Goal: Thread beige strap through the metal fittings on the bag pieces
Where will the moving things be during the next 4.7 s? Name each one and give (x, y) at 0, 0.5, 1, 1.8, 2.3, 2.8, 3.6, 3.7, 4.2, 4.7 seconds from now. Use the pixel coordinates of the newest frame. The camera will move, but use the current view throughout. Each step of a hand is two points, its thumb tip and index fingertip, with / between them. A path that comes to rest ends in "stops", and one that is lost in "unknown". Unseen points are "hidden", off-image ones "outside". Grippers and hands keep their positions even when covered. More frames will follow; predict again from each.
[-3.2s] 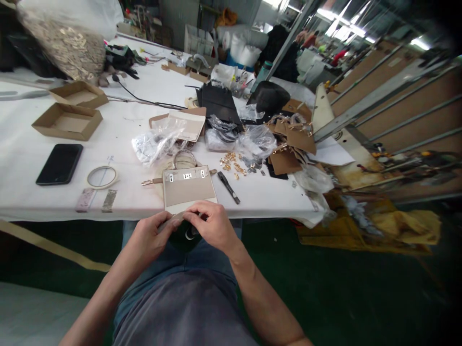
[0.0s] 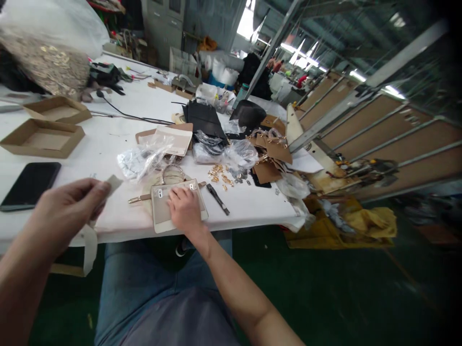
long beige tape strip from a roll: (79, 271) (54, 273) (36, 297) (28, 300) (26, 303) (36, 300) (53, 284) (53, 284) (63, 281) (69, 279)
left hand: (115, 190)/(110, 201) (154, 209)/(155, 219) (155, 214)/(160, 219) (154, 219)/(158, 230) (157, 216)/(157, 231) (159, 215)/(160, 229) (162, 204)/(165, 218) (163, 205)/(165, 217) (165, 204)/(166, 217) (165, 199)/(165, 215)
right hand: (169, 198)/(168, 189) (168, 204)/(165, 190) (156, 216)/(154, 217) (155, 213)/(160, 222) (155, 204)/(160, 207) (158, 204)/(162, 207) (160, 188)/(160, 192) (160, 188)/(161, 192) (160, 188)/(161, 185) (160, 194)/(163, 199)

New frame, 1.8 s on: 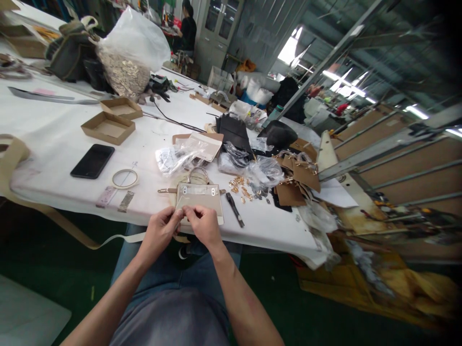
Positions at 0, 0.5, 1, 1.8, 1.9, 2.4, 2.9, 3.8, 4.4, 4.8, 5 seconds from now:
long beige tape strip from a roll: (90, 244) (89, 246) (94, 246) (100, 241) (100, 240) (107, 241) (113, 240) (139, 244) (134, 257) (127, 263) (125, 263)
left hand: (184, 210)/(183, 222) (186, 208)/(182, 222) (188, 208)/(184, 222) (188, 201)/(188, 213) (189, 201)/(188, 213) (192, 201)/(189, 213) (192, 197)/(189, 211) (208, 213)/(202, 227) (218, 215)/(214, 225) (214, 211)/(212, 221) (214, 208)/(212, 219)
right hand: (185, 205)/(185, 215) (186, 197)/(188, 202) (189, 198)/(189, 203) (188, 186)/(188, 189) (188, 186)/(188, 190) (189, 186)/(190, 183) (187, 192)/(188, 197) (207, 201)/(215, 199) (219, 213)/(212, 209) (213, 212)/(209, 219) (218, 204)/(216, 205)

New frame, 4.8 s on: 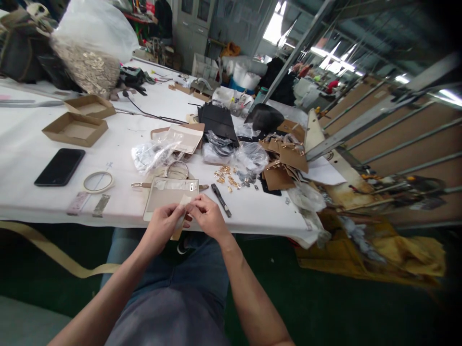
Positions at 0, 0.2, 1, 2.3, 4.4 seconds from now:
long beige tape strip from a roll: (83, 273) (82, 273) (85, 268) (82, 268) outside
left hand: (188, 205)/(189, 215) (188, 202)/(189, 213) (194, 192)/(193, 205) (196, 198)/(197, 202) unknown
right hand: (185, 206)/(185, 213) (191, 196)/(192, 198) (193, 182)/(192, 185) (193, 190)/(189, 185) unknown

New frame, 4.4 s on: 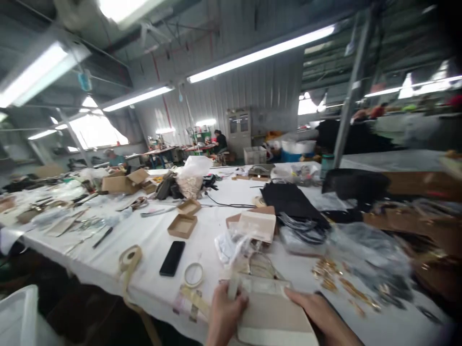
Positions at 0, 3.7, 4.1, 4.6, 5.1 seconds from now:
long beige tape strip from a roll: (144, 319) (170, 335) outside stops
small thin white tape roll: (193, 275) (193, 275) (191, 279) (189, 276) (229, 290)

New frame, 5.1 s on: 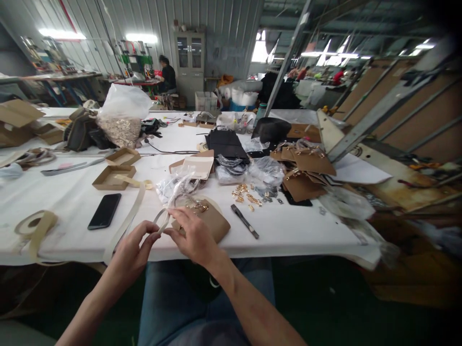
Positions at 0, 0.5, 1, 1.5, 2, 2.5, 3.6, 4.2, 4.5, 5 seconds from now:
small thin white tape roll: (161, 221) (160, 229) (162, 236) (160, 242) (158, 244) hidden (150, 220) stops
left hand: (157, 233)/(158, 234) (163, 242)/(163, 243) (164, 239)/(167, 229) (162, 241)/(164, 240) (161, 244)/(163, 246) (147, 228)/(149, 226) (188, 239)/(193, 226) (192, 237)/(194, 214) stops
right hand: (165, 231)/(165, 210) (170, 233)/(167, 235) (170, 234)/(167, 237) (168, 239)/(164, 241) (169, 237)/(167, 241) (195, 221)/(193, 224) (196, 226)/(192, 219) (196, 226)/(192, 220) (198, 225)/(193, 218) (200, 219)/(194, 209)

